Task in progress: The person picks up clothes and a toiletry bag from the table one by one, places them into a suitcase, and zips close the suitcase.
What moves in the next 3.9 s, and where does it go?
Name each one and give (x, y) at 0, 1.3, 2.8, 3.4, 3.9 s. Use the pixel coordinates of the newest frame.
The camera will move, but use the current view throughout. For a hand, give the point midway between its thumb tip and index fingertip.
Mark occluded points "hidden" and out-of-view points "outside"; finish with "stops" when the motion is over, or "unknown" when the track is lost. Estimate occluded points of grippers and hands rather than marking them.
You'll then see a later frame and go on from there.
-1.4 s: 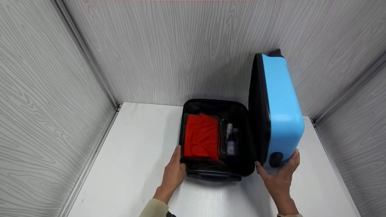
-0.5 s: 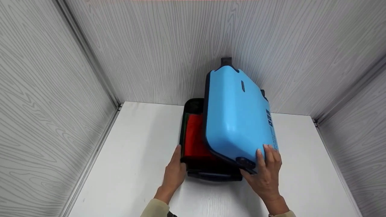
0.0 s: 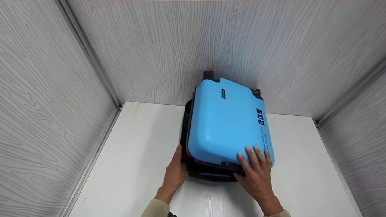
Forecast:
left hand: (179, 150) (176, 149) (183, 140) (188, 139) (197, 149)
right hand: (234, 161) (245, 150) (261, 142) (262, 142) (262, 150)

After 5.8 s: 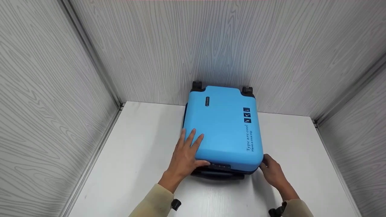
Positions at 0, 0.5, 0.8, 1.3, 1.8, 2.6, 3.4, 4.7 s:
right hand: (255, 156) (257, 163) (256, 168) (250, 174) (243, 174) (233, 176) (223, 175) (203, 173)

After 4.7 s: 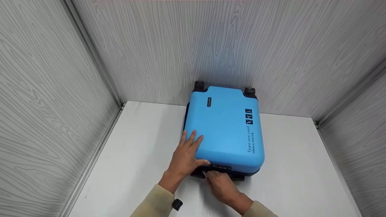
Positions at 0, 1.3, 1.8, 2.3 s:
right hand: (204, 175) (205, 171) (227, 155) (247, 141)

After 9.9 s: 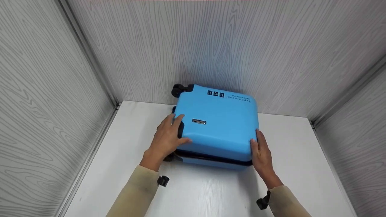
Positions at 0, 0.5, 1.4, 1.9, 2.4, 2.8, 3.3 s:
left hand: (185, 125) (189, 129) (193, 132) (203, 133) stops

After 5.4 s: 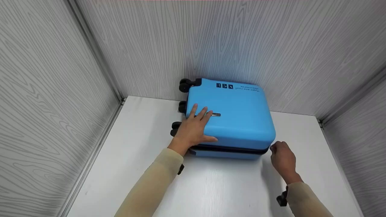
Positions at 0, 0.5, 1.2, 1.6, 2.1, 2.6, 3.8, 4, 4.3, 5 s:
right hand: (269, 145) (268, 147) (268, 150) (266, 151) (265, 152) (264, 152) (263, 155) (261, 155) (259, 156) (253, 155)

